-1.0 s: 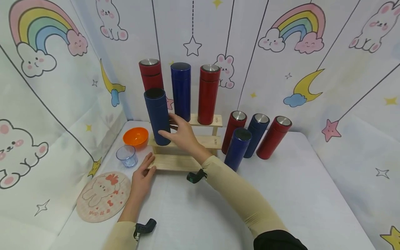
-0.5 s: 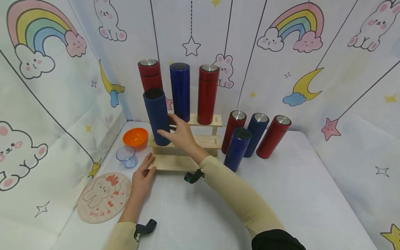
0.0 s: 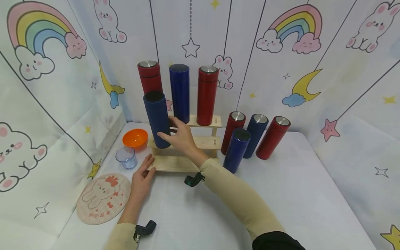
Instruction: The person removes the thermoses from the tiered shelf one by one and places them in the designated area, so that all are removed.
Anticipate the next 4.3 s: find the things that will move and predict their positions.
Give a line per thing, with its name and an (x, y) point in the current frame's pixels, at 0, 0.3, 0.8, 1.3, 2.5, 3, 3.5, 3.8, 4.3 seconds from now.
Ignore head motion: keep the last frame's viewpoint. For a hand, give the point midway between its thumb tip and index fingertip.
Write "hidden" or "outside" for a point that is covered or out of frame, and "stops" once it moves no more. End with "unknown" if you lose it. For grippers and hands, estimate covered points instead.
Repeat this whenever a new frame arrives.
dark blue thermos: (158, 119) (159, 120) (165, 122) (173, 124) (188, 131) (193, 133) (197, 135) (201, 137) (207, 140)
right hand: (162, 125) (163, 126) (169, 127) (176, 130) (191, 137) (195, 139) (200, 141) (203, 144) (209, 147)

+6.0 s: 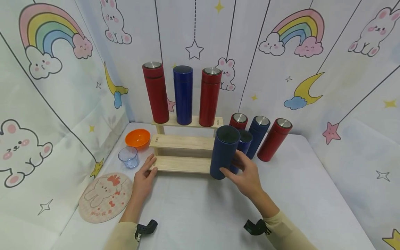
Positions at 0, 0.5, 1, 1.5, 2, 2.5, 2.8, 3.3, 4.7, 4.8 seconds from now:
dark blue thermos: (223, 152) (228, 155) (236, 156) (240, 156) (244, 157) (250, 157) (252, 158) (259, 156) (262, 153) (262, 153)
right hand: (226, 160) (229, 162) (237, 163) (242, 162) (246, 164) (250, 166) (253, 166) (260, 163) (263, 158) (262, 159)

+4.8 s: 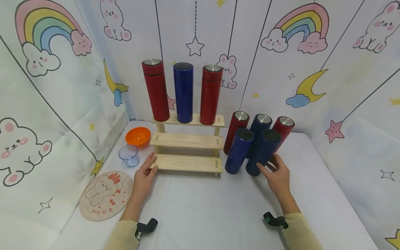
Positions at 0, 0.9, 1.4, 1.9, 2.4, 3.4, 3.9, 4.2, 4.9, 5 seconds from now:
right hand: (264, 157) (263, 158) (263, 157) (262, 158) (272, 150) (285, 123) (271, 110) (263, 105) (247, 100) (245, 99)

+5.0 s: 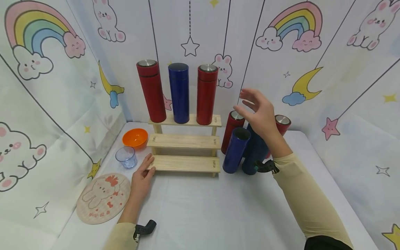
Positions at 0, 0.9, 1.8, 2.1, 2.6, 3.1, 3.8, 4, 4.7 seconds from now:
red thermos with silver lid: (206, 95) (206, 95) (206, 95) (206, 95) (206, 95) (206, 95) (206, 96) (207, 96) (208, 103)
right hand: (240, 98) (224, 89) (214, 85) (211, 87) (208, 91) (208, 92) (208, 93) (209, 94) (211, 101)

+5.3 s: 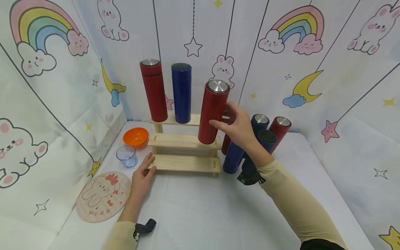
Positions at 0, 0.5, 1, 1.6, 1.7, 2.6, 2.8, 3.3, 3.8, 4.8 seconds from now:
red thermos with silver lid: (213, 112) (216, 116) (218, 123) (223, 130) (224, 132) (228, 143) (230, 148) (238, 151) (249, 154) (276, 157)
right hand: (214, 112) (218, 117) (221, 123) (226, 130) (227, 131) (232, 143) (234, 147) (242, 152) (252, 153) (279, 157)

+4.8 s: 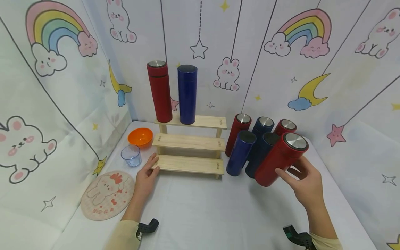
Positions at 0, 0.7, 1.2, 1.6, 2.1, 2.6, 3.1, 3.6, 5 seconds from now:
red thermos with silver lid: (281, 160) (293, 160) (291, 156) (289, 157) stops
right hand: (284, 160) (297, 160) (296, 156) (294, 156) (292, 156) (292, 156) (292, 156) (293, 156) (307, 128)

